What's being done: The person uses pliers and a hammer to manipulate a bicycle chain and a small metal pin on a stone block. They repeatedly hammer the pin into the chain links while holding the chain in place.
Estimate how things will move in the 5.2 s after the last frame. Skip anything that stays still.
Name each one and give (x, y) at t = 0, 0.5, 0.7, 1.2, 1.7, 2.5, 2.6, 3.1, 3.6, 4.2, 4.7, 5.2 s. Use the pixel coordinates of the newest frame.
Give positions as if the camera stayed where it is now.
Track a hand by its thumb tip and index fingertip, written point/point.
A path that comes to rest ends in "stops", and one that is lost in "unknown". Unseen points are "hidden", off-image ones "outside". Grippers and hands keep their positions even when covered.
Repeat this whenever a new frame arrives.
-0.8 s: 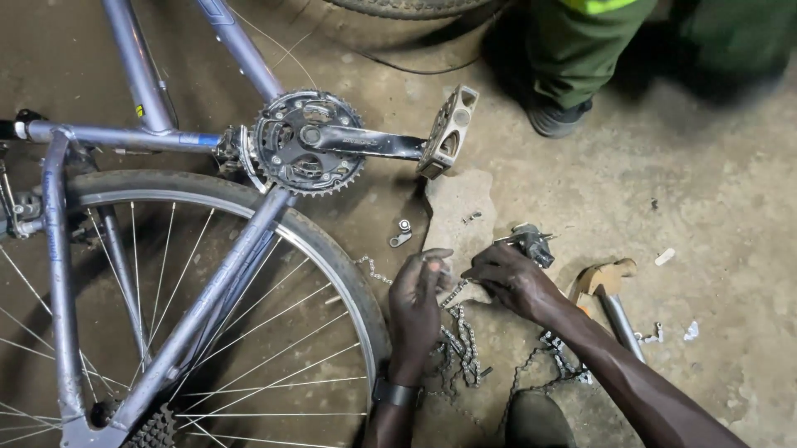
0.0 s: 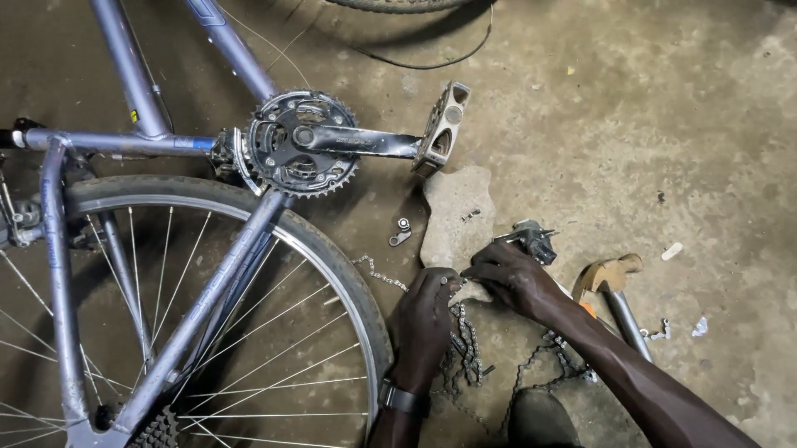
small metal punch pin: (446, 281) (451, 285) (452, 285) (434, 272) (433, 271) (433, 266) (443, 255) (430, 252) hidden hidden (450, 265) (461, 276)
left hand: (446, 287)/(455, 277) (455, 289)/(462, 280) (454, 292)/(462, 279) (449, 279)/(454, 272) (447, 279)/(451, 271) (438, 276)/(440, 268) (430, 276)/(436, 267) (430, 260)/(422, 254) (415, 250)/(406, 246) (414, 251)/(407, 246) (464, 272)/(466, 270) (454, 286)/(466, 273)
right hand: (484, 285)/(468, 277) (481, 282)/(470, 267) (471, 287)/(466, 277) (476, 281)/(470, 275) (477, 284)/(474, 283) (493, 295)/(477, 281) (482, 300)/(471, 284) (466, 287)/(474, 286) (467, 286)/(472, 281) (467, 290)/(470, 281) (473, 291)/(472, 286) (474, 291)/(472, 283)

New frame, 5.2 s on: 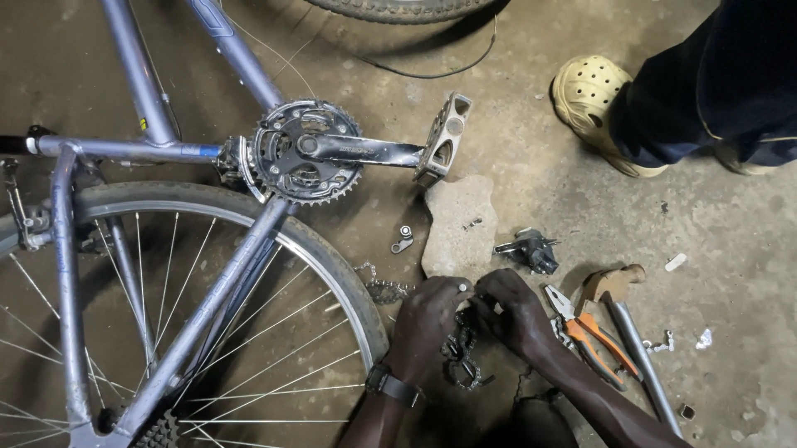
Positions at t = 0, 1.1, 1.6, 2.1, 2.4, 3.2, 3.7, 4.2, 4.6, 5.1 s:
claw hammer with metal handle: (619, 307) (585, 314) (558, 306) (564, 279) (567, 285) (535, 307) stops
left hand: (455, 297)/(467, 285) (452, 293)/(465, 289) (459, 296)/(464, 291) (452, 294)/(460, 287) (460, 294)/(461, 286) (458, 295)/(460, 284) (455, 289)/(459, 281) (459, 291)/(464, 292) (453, 286)/(456, 272) (452, 288)/(460, 282)
right hand: (476, 302)/(474, 294) (581, 340)/(581, 321) (558, 335)/(555, 307) (568, 298)/(579, 269) (566, 305)/(578, 274) (540, 334)/(541, 294) (546, 332)/(544, 296) (544, 335)/(540, 305) (542, 345)/(543, 313) (544, 337)/(543, 300)

